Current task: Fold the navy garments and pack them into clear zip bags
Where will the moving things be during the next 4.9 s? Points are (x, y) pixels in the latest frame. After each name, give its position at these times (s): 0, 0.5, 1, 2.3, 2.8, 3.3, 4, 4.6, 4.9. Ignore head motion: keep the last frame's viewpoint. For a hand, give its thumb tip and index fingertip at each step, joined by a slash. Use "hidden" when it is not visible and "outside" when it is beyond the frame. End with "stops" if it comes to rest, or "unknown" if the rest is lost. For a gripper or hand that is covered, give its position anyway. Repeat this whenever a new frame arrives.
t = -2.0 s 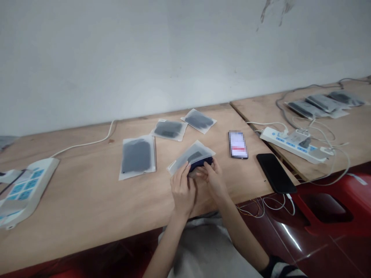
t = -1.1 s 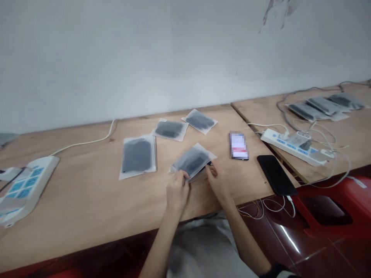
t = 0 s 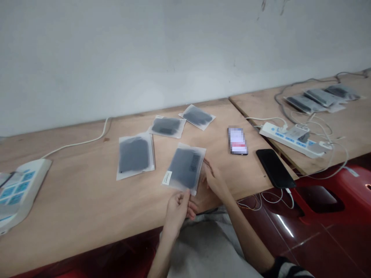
clear zip bag: (184, 168) (182, 169) (183, 169) (179, 173) (178, 177) (180, 181) (181, 180) (183, 176) (186, 175)
navy garment: (185, 168) (182, 168) (183, 167) (180, 172) (179, 176) (180, 179) (181, 178) (184, 174) (187, 174)
left hand: (193, 189)/(191, 201) (199, 188)/(196, 196) (202, 188)/(200, 195) (192, 196)/(190, 203) (195, 199)/(192, 207) (198, 201)/(194, 210) (199, 200)/(196, 208) (188, 203)/(183, 212) (165, 186)/(166, 186)
right hand: (205, 165)/(202, 158) (207, 173)/(199, 172) (202, 187)/(201, 192) (195, 167)/(197, 168) (194, 168)/(194, 164) (192, 167)/(192, 167) (195, 169)/(195, 173) (207, 157)/(207, 163) (214, 167)/(211, 169)

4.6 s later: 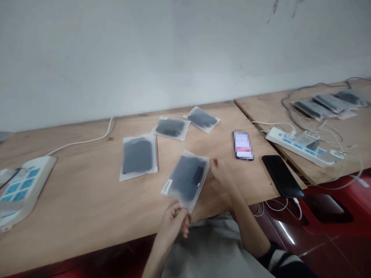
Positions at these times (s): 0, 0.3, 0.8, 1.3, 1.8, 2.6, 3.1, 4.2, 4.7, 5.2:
clear zip bag: (187, 179) (190, 178) (189, 173) (191, 176) (190, 175) (190, 171) (179, 152) (178, 151) stops
navy garment: (188, 178) (191, 177) (190, 172) (194, 175) (191, 173) (190, 170) (179, 151) stops
clear zip bag: (202, 119) (202, 119) (202, 119) (202, 119) (202, 119) (202, 119) (202, 119) hidden (200, 116) (191, 191)
navy garment: (203, 119) (203, 119) (203, 119) (203, 119) (203, 119) (203, 119) (203, 119) hidden (201, 115) (192, 190)
left hand: (191, 208)/(186, 217) (169, 190)/(169, 189) (191, 176)/(190, 162) (187, 174)/(186, 161) (197, 175)/(196, 162) (190, 191)/(191, 175) (183, 166)/(180, 154) (184, 164)/(179, 153) (176, 159)/(176, 152) (185, 196)/(182, 189)
right hand: (211, 160)/(211, 166) (219, 172)/(216, 173) (195, 172)/(189, 161) (207, 170)/(205, 159) (201, 172)/(198, 161) (198, 184)/(195, 170) (185, 163)/(184, 152) unknown

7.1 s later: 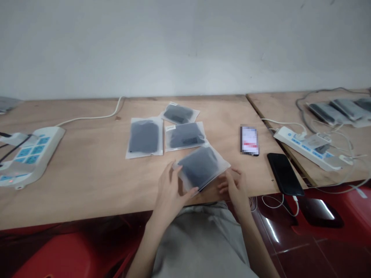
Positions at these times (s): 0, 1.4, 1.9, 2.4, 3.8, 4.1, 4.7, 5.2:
clear zip bag: (201, 168) (171, 172) (171, 168) (176, 168) stops
navy garment: (199, 168) (221, 172) (219, 180) (219, 180) (215, 159) (214, 159) (212, 160) (214, 148)
left hand: (194, 186)/(181, 167) (152, 166)/(151, 165) (179, 169)/(180, 157) (213, 187)/(215, 171) (200, 114)/(198, 110) (207, 169)/(212, 156) (203, 179)/(196, 166) (196, 168)/(204, 151)
right hand: (225, 172)/(227, 169) (229, 170)/(236, 182) (234, 179)/(232, 183) (235, 183)/(226, 176) (228, 173)/(224, 167) (224, 187)/(220, 176) (225, 177)/(225, 166) (228, 164)/(226, 156)

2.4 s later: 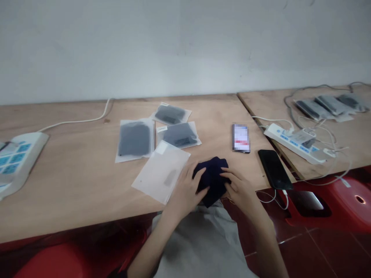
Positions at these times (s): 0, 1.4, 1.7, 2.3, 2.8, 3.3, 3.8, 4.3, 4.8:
navy garment: (211, 180) (206, 159) (205, 160) (203, 160) (203, 149) (205, 144) (204, 144) (205, 139) (204, 140)
left hand: (207, 187)/(208, 171) (192, 115)/(190, 111) (201, 169)/(205, 156) (197, 180)/(189, 167) (189, 169)/(196, 152) (210, 171)/(206, 149) (192, 155)/(197, 145) (195, 128)/(187, 134) (200, 139)/(198, 134)
right hand: (228, 182)/(219, 176) (221, 173)/(216, 166) (217, 187)/(213, 175) (218, 176)/(218, 165) (221, 163)/(218, 156) (222, 151)/(220, 150) (227, 154)/(224, 153) (220, 126)/(217, 130) (212, 142)/(213, 139)

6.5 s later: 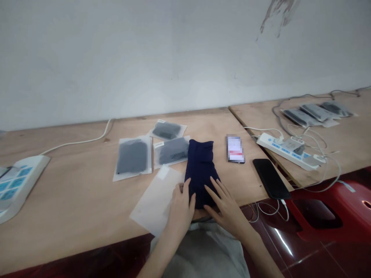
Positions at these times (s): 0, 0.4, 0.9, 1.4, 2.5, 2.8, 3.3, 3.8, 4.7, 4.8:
clear zip bag: (157, 200) (159, 207) (151, 199) stops
navy garment: (201, 173) (203, 177) (204, 177) (208, 192) (208, 154) (207, 156) (208, 164) (202, 175) (198, 182) (198, 185)
left hand: (192, 194)/(191, 180) (185, 202)/(188, 186) (170, 197)/(179, 180) (181, 229)/(204, 209) (203, 132)/(202, 130) (198, 139)/(202, 137) (202, 168)/(202, 165) (187, 170)/(198, 159) (179, 174)/(179, 166) (172, 173)/(183, 169)
right hand: (208, 206)/(205, 186) (206, 214)/(208, 189) (201, 216)/(196, 190) (225, 226)/(204, 208) (215, 132)/(210, 131) (217, 141)/(210, 136) (214, 169)/(210, 160) (215, 175)/(217, 180) (205, 164)/(201, 157) (206, 164)/(200, 156)

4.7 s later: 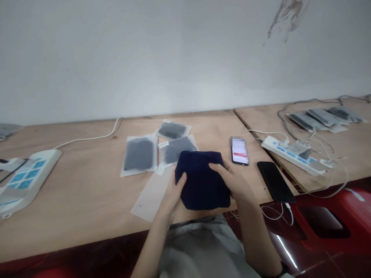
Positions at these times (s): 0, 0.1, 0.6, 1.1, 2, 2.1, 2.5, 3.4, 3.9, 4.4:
navy garment: (203, 180) (203, 182) (210, 184) (212, 179) (210, 183) (210, 184) (206, 186) (208, 185) (208, 174) (204, 186)
left hand: (184, 172)/(184, 164) (177, 171)/(187, 168) (196, 176)/(193, 169) (211, 185)/(214, 169) (181, 194)/(168, 181) (179, 197)/(166, 184) (182, 192)/(179, 182) (197, 192)/(197, 176) (211, 186)/(202, 166) (196, 178)/(197, 172)
right hand: (210, 163)/(205, 156) (211, 163)/(205, 156) (217, 172)/(218, 168) (217, 177)/(213, 168) (223, 172)/(230, 168) (224, 176)/(229, 173) (230, 189)/(229, 199) (214, 174)/(212, 170) (217, 177)/(218, 161) (216, 182)/(211, 180)

